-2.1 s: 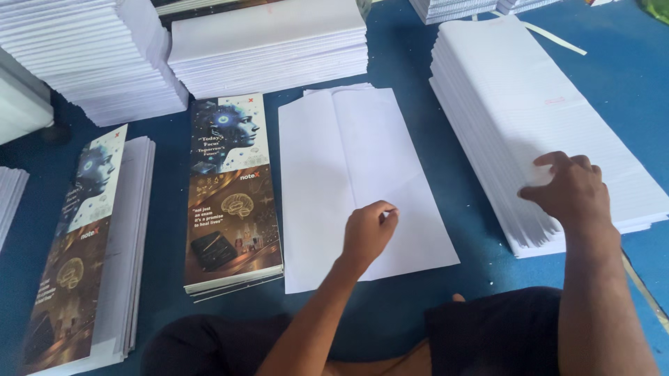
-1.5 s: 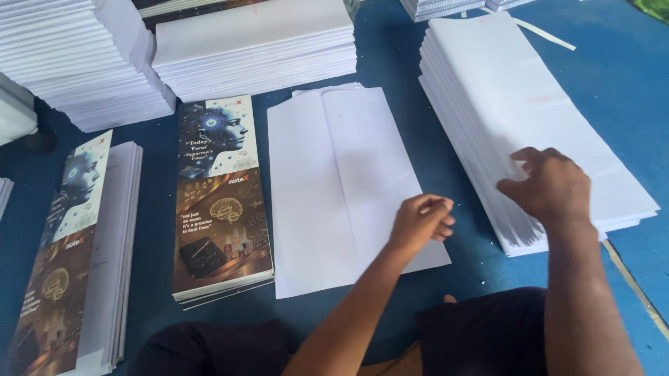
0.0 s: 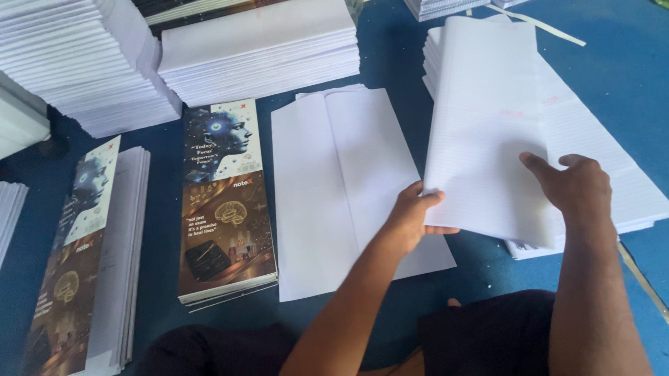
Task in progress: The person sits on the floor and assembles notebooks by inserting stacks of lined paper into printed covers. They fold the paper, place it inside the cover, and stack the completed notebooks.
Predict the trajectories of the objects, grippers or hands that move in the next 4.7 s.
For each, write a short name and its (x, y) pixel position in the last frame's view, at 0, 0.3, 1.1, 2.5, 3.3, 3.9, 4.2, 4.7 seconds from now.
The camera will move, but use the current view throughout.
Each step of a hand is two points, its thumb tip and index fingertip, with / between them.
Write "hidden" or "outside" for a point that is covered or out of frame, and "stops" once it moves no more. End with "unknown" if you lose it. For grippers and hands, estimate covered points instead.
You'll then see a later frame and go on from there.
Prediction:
folded bundle of lined paper: (489, 131) (456, 150) (401, 177) (324, 191) (308, 193) (251, 205) (257, 198) (272, 205)
white index sheet: (353, 190) (353, 190) (353, 190) (281, 207) (263, 208) (225, 216) (241, 202) (263, 185)
left hand: (443, 190)/(444, 188) (397, 209)/(404, 203) (342, 245)/(347, 234) (262, 251)/(225, 235) (206, 232)/(206, 212) (159, 231)/(168, 210) (191, 220)/(199, 198) (222, 214)/(232, 190)
right hand: (523, 161)/(567, 166) (490, 168)/(522, 177) (424, 187)/(443, 180) (346, 202)/(357, 184) (331, 204)/(342, 189) (276, 209)/(289, 194) (277, 199)/(291, 183) (280, 193)/(293, 181)

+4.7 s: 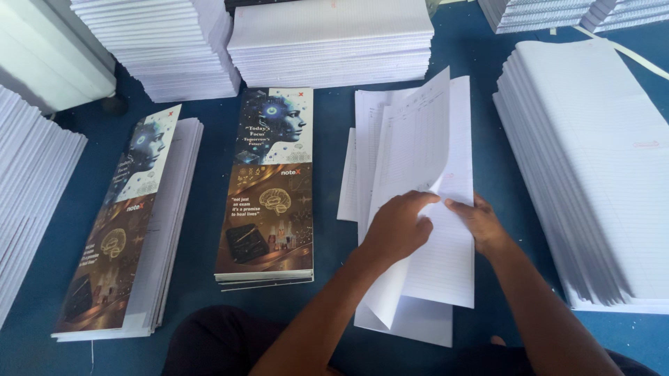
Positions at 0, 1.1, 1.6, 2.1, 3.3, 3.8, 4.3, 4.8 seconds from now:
white index sheet: (408, 188) (390, 199) (387, 196) (384, 193) (383, 193) (382, 189) (378, 193) (374, 189)
left hand: (427, 220)/(437, 195) (333, 178)/(345, 177) (329, 173)/(338, 172) (324, 169)/(341, 171) (324, 166)/(335, 167) (325, 167)/(331, 169) (338, 174)/(346, 172) (341, 175)/(345, 167)
right hand: (446, 202)/(450, 190) (420, 199)/(416, 190) (423, 200)/(417, 195) (419, 207)/(416, 198) (418, 209)/(412, 204) (417, 203)/(414, 197) (409, 210)/(403, 204) (406, 211)/(399, 199)

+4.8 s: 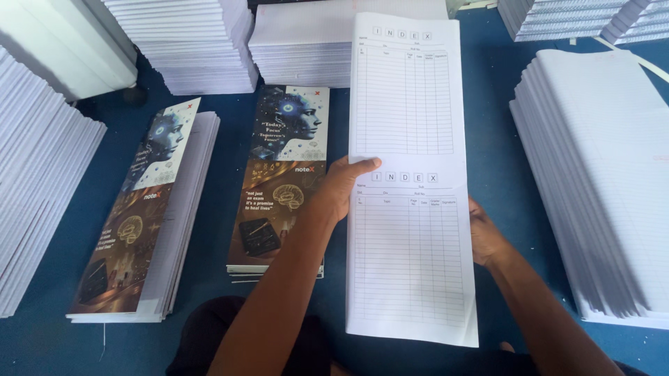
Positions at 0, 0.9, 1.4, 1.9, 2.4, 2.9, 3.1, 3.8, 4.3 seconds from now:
white index sheet: (410, 178) (423, 194) (409, 186) (405, 202) (410, 214) stops
left hand: (379, 163)/(380, 157) (384, 179)/(391, 171) (384, 177)/(387, 170) (373, 187)/(376, 189) (378, 227)/(377, 225) (375, 226)/(372, 226) (374, 225)/(371, 224) (378, 227)/(375, 226) (378, 225)/(372, 219)
right hand: (439, 200)/(430, 190) (487, 174)/(451, 170) (435, 204)/(433, 195) (423, 203)/(429, 190) (426, 206)/(436, 195) (423, 211)/(426, 220) (425, 216)/(433, 221) stops

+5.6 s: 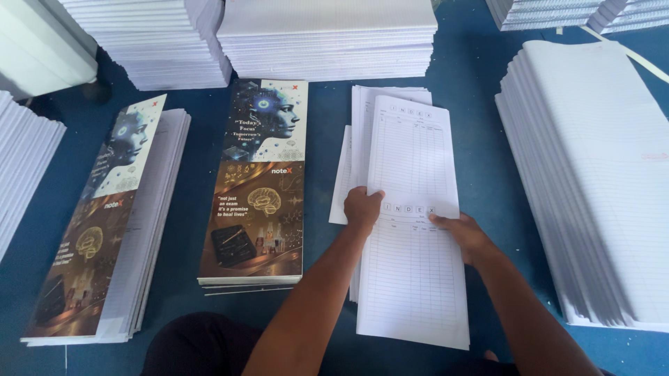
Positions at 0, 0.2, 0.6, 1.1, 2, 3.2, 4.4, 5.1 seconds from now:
white index sheet: (413, 211) (411, 212) (412, 212) (412, 211) (400, 249) (422, 282) (435, 280) (425, 266)
printed noteX notebook cover: (260, 170) (260, 170) (260, 170) (260, 170) (237, 207) (220, 245) (292, 260) (315, 267)
left hand: (382, 192)/(377, 196) (381, 191)/(372, 197) (383, 190)/(372, 203) (380, 187)/(366, 198) (295, 255)/(265, 230) (294, 300)/(263, 254) (346, 324)/(330, 279) (371, 331)/(353, 284)
right hand: (429, 217)/(436, 217) (428, 216)/(435, 210) (428, 214)/(435, 212) (432, 214)/(437, 204) (422, 255)/(429, 243) (447, 289)/(455, 266) (468, 287)/(479, 262) (447, 271)/(455, 243)

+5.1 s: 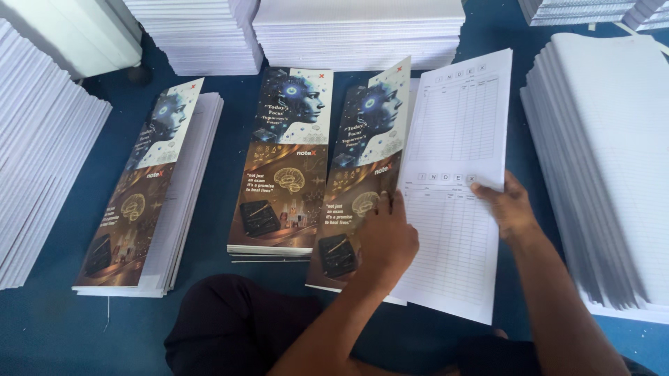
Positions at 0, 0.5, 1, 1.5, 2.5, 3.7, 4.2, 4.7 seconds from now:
white index sheet: (452, 186) (453, 196) (454, 196) (462, 167) hidden hidden hidden hidden
printed noteX notebook cover: (363, 175) (378, 187) (383, 190) (405, 183) (415, 181) stops
left hand: (406, 227)/(393, 190) (428, 251)/(432, 217) (344, 190)/(329, 179) (349, 186)/(360, 177) (360, 179)/(366, 168) (367, 178)/(368, 169) (380, 184)/(369, 168) (375, 185)/(370, 168)
right hand: (471, 187)/(478, 169) (452, 197)/(458, 179) (452, 197)/(458, 179) (451, 196)/(452, 167) (451, 185)/(454, 166) (446, 187)/(447, 168) (446, 191)/(442, 177) (445, 190)/(443, 176)

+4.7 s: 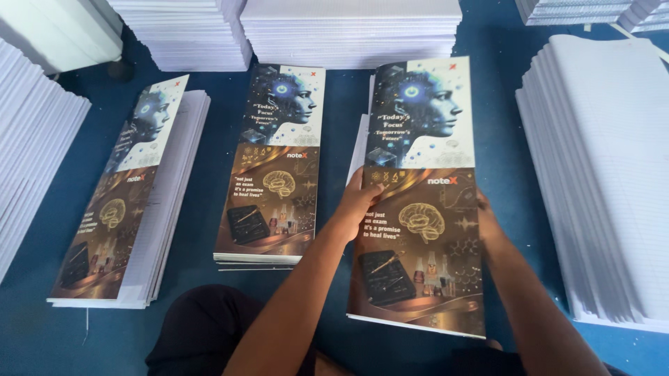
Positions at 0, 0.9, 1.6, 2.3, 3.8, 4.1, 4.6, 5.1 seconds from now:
printed noteX notebook cover: (419, 183) (416, 194) (365, 148) (299, 154) (303, 193) stops
left hand: (381, 185)/(374, 167) (378, 187)/(373, 170) (328, 142)/(327, 126) (262, 147)/(258, 126) (263, 181)/(258, 171) (265, 182)/(261, 179) (271, 186)/(261, 190) (276, 184)/(252, 177)
right hand: (453, 190)/(450, 175) (454, 190)/(450, 184) (409, 147)/(404, 138) (347, 156)/(338, 143) (334, 200)/(328, 186) (333, 202)/(326, 190) (332, 205)/(329, 194) (330, 206)/(336, 192)

